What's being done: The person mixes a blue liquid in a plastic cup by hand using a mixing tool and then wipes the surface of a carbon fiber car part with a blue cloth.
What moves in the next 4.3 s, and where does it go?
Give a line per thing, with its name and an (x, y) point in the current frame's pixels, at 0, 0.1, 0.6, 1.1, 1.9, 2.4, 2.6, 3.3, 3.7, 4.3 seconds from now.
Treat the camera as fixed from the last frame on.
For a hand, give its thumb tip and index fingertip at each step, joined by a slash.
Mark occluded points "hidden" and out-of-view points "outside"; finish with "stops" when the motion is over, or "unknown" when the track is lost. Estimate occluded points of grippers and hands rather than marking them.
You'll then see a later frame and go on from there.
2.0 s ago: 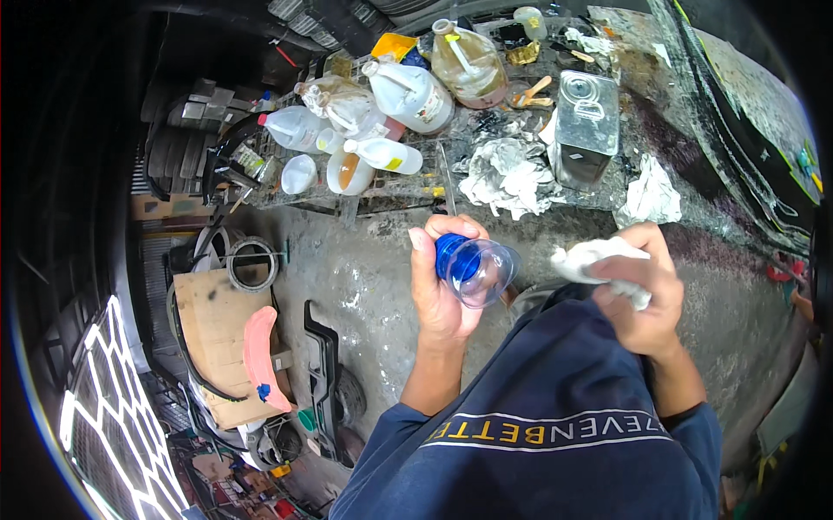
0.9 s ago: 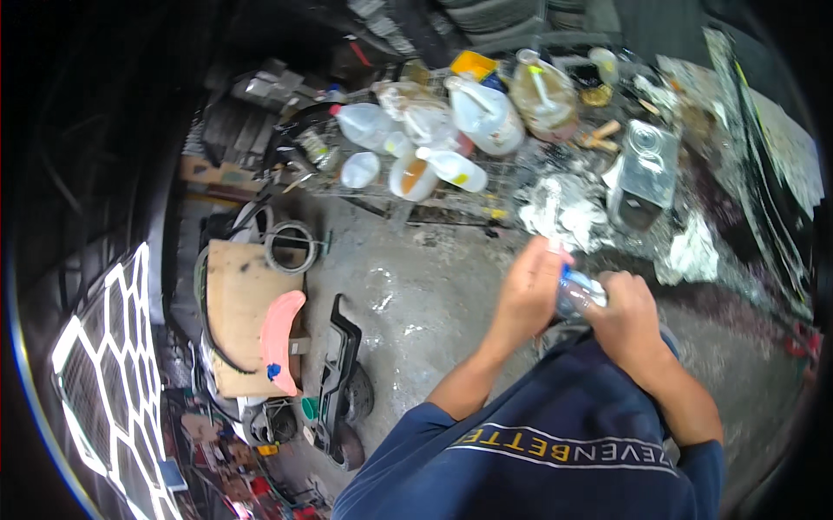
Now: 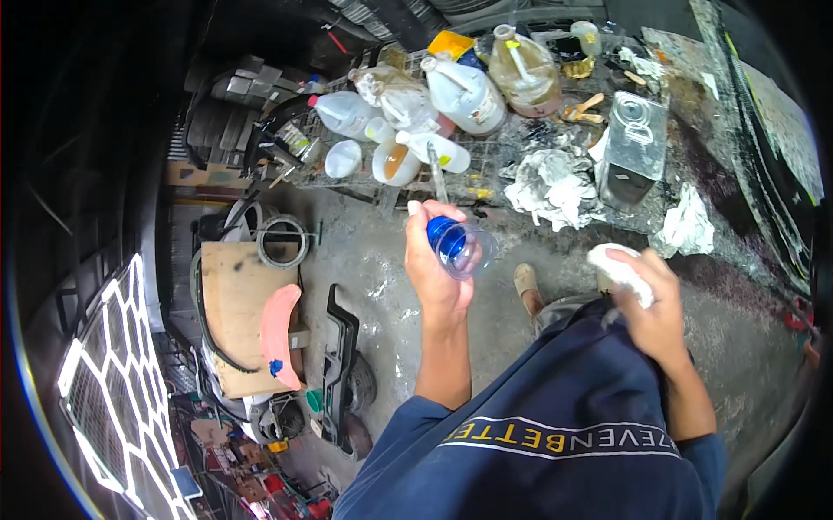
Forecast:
clear plastic cup of blue liquid: (457, 244) (463, 244) (515, 246) (541, 275) (566, 264) (521, 258) (489, 321) (448, 352) (422, 354) (417, 347)
white wiping rag: (621, 272) (645, 268) (559, 266) (553, 311) (584, 262) (622, 213) (623, 124) stops
green-handled metal mixing knife: (437, 178) (451, 176) (491, 175) (506, 199) (545, 217) (497, 228) (481, 304) (431, 332) (412, 343) (409, 339)
left hand: (410, 207)/(453, 219) (418, 207)/(461, 220) (463, 203)/(508, 220) (493, 233)/(532, 247) (525, 231)/(549, 249) (499, 248)/(511, 256) (479, 311)/(485, 323) (435, 345)/(441, 349) (414, 343)/(419, 347) (408, 338)/(415, 343)
right hand: (616, 287)/(609, 261) (637, 274)/(634, 256) (578, 278)/(556, 253) (548, 319)/(530, 271) (559, 294)/(568, 273) (604, 212)/(609, 179) (626, 155)/(621, 120) (548, 185)/(548, 164) (494, 244)/(492, 232) (405, 99)/(412, 95)

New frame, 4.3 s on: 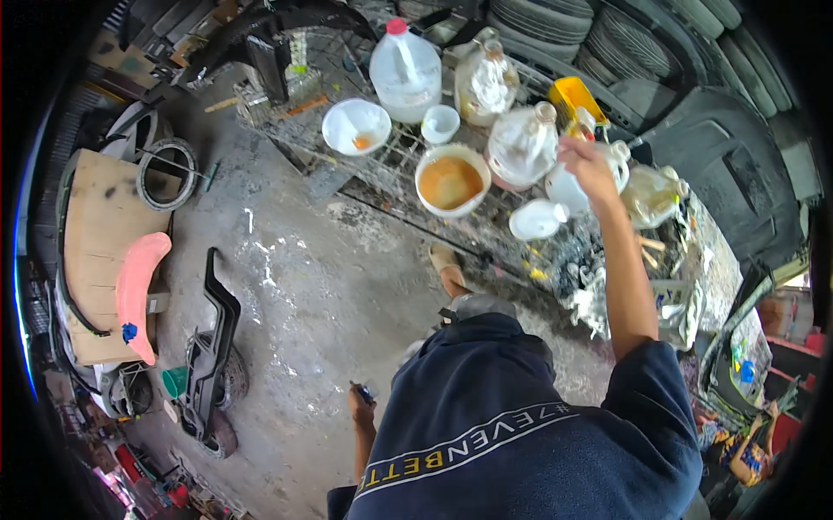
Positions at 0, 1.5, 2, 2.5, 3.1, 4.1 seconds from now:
clear plastic cup of blue liquid: (366, 395) (273, 189) (241, 177) (245, 186) (251, 194) (260, 190)
green-handled metal mixing knife: (354, 385) (275, 157) (233, 140) (234, 146) (244, 148) (253, 143)
stained gallon jug of pink resin: (523, 147) (372, 92) (246, 154) (245, 150) (241, 154) (253, 132)
left hand: (353, 383)/(361, 389) (262, 173)/(271, 179) (225, 159)/(241, 166) (226, 168)/(249, 175) (238, 172)/(255, 182) (244, 169)/(265, 178)
right hand: (559, 151)/(556, 144) outside/(386, 29) (220, 160)/(243, 153) (220, 174)/(238, 171) (214, 188)/(235, 190) (221, 185)/(241, 182)

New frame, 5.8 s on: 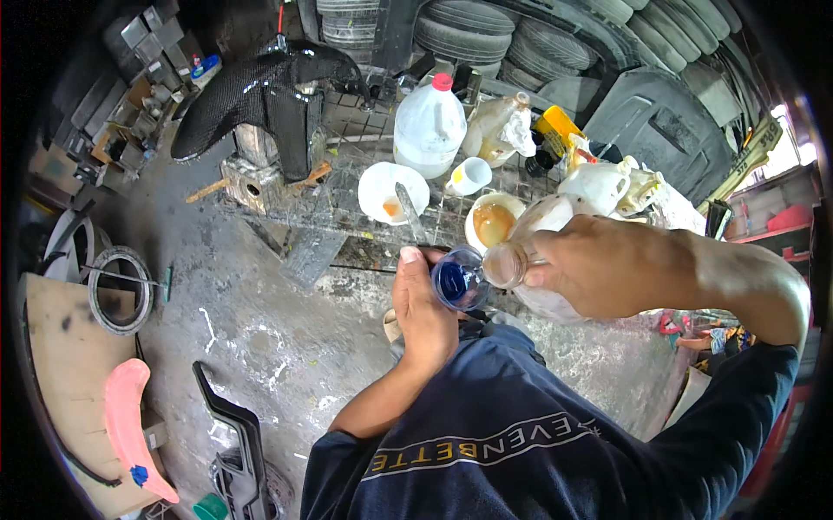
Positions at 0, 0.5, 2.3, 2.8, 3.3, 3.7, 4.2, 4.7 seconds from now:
clear plastic cup of blue liquid: (459, 279) (448, 249) (514, 254) (507, 205) (346, 294) (353, 330) (339, 329) (345, 338)
green-handled metal mixing knife: (411, 217) (414, 193) (467, 204) (472, 163) (326, 259) (310, 296) (304, 297) (316, 301)
stained gallon jug of pink resin: (553, 253) (576, 248) (629, 198) (576, 220) (559, 159) (551, 154) (547, 158) (539, 175)
left hand: (400, 253)/(438, 259) (396, 228)/(430, 234) (470, 229)/(495, 240) (459, 185)/(492, 196) (317, 289)/(342, 281) (306, 333)/(341, 321) (298, 329)/(330, 318) (306, 330)/(336, 327)
right hand: (542, 283)/(550, 274) (562, 239)/(567, 236) (583, 253)/(590, 249) (583, 200)/(587, 203) (569, 130)/(567, 150) (581, 117)/(582, 133) (588, 137)/(586, 148) (570, 157)/(570, 168)

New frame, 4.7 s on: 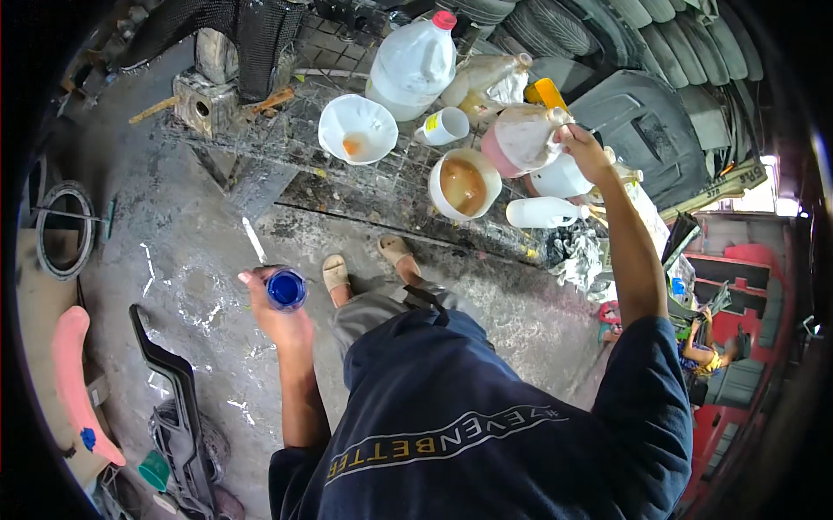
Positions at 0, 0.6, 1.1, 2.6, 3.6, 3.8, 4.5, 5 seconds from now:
clear plastic cup of blue liquid: (285, 289) (280, 332) (391, 328) (490, 252) (467, 229) (411, 237) (347, 317) (407, 299)
green-handled metal mixing knife: (255, 243) (244, 295) (373, 289) (446, 190) (404, 188) (397, 188) (333, 269) (410, 240)
small white bottle with yellow label: (543, 212) (543, 212) (543, 212) (560, 295) (528, 267) (537, 236) (544, 191) (542, 192)
left hand: (241, 277)/(275, 275) (241, 331)/(269, 319) (356, 322)/(382, 313) (447, 225)/(470, 231) (418, 203)/(453, 218) (366, 216)/(404, 219) (309, 305)/(346, 301) (371, 269)/(410, 283)
right hand: (559, 131)/(556, 142) (549, 127)/(541, 131) (578, 227)/(582, 218) (567, 282)/(566, 272) (543, 260)/(543, 252) (561, 236)/(561, 233) (558, 192)/(558, 192) (554, 197)/(555, 193)

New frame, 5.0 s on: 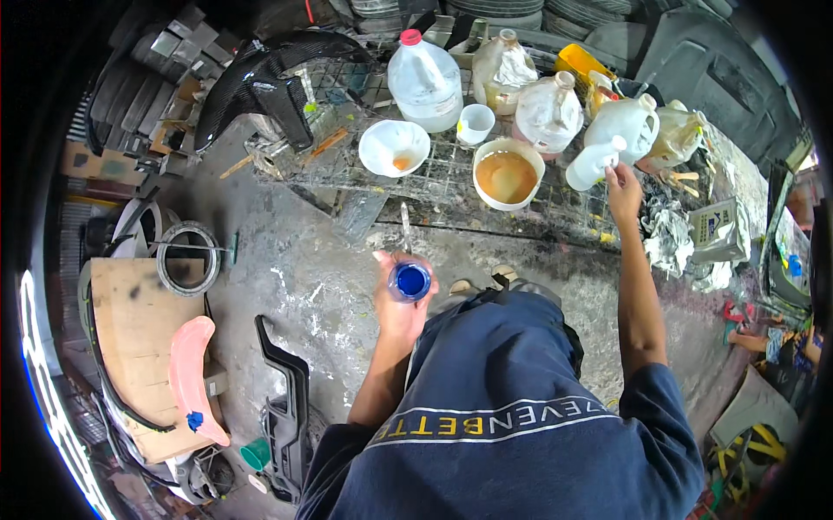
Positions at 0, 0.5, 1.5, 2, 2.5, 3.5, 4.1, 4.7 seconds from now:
clear plastic cup of blue liquid: (410, 281) (436, 240) (464, 234) (396, 223) (339, 292) (457, 310) (522, 360) (592, 407)
green-handled metal mixing knife: (406, 230) (406, 193) (414, 190) (360, 234) (324, 266) (483, 265) (602, 335) (621, 445)
small white bottle with yellow label: (594, 164) (585, 180) (526, 248) (549, 215) (585, 160) stops
left hand: (373, 256)/(412, 267) (388, 218)/(427, 228) (410, 219)/(448, 222) (353, 217)/(386, 208) (309, 290)/(336, 285) (437, 262)/(466, 296) (511, 312)/(535, 342) (587, 372)/(599, 390)
right hand: (609, 167)/(612, 162) (608, 161)/(607, 150) (558, 248)/(534, 227) (572, 207)/(570, 201) (598, 158)/(603, 155) (486, 283)/(469, 270) (608, 333)/(605, 314) (623, 454)/(633, 446)

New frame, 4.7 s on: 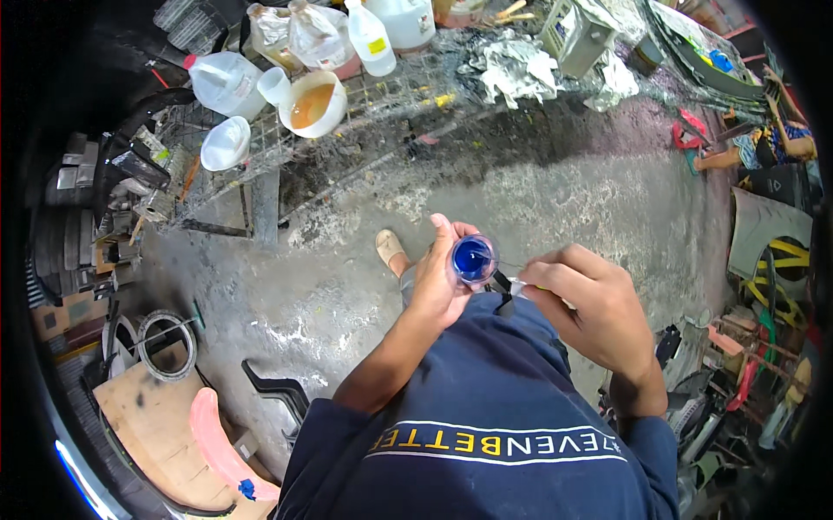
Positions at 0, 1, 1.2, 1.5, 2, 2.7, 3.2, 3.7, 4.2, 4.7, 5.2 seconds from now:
clear plastic cup of blue liquid: (472, 260) (516, 281) (521, 284) (523, 282) (515, 298) (508, 314) (497, 327) (510, 337) (497, 347) (513, 347) (528, 332)
green-handled metal mixing knife: (510, 282) (556, 305) (560, 303) (555, 297) (559, 308) (536, 346) (542, 357) (550, 360) (562, 403) (575, 398) (566, 353)
left hand: (428, 218)/(471, 235) (502, 242)/(519, 264) (509, 243)/(524, 265) (512, 246)/(527, 267) (506, 258)/(523, 280) (496, 278)/(513, 295) (481, 294)/(500, 308) (497, 304)/(512, 315) (485, 311)/(497, 322) (501, 311)/(512, 324) (517, 295)/(526, 306)
right hand: (531, 296)/(530, 274) (552, 314)/(570, 293) (548, 315)/(565, 294) (555, 313)/(574, 295) (542, 324)/(558, 308) (535, 356)/(550, 338) (533, 378)/(549, 360) (537, 380)/(556, 365) (550, 414)/(570, 396) (542, 396)/(560, 384) (566, 356)/(580, 345)

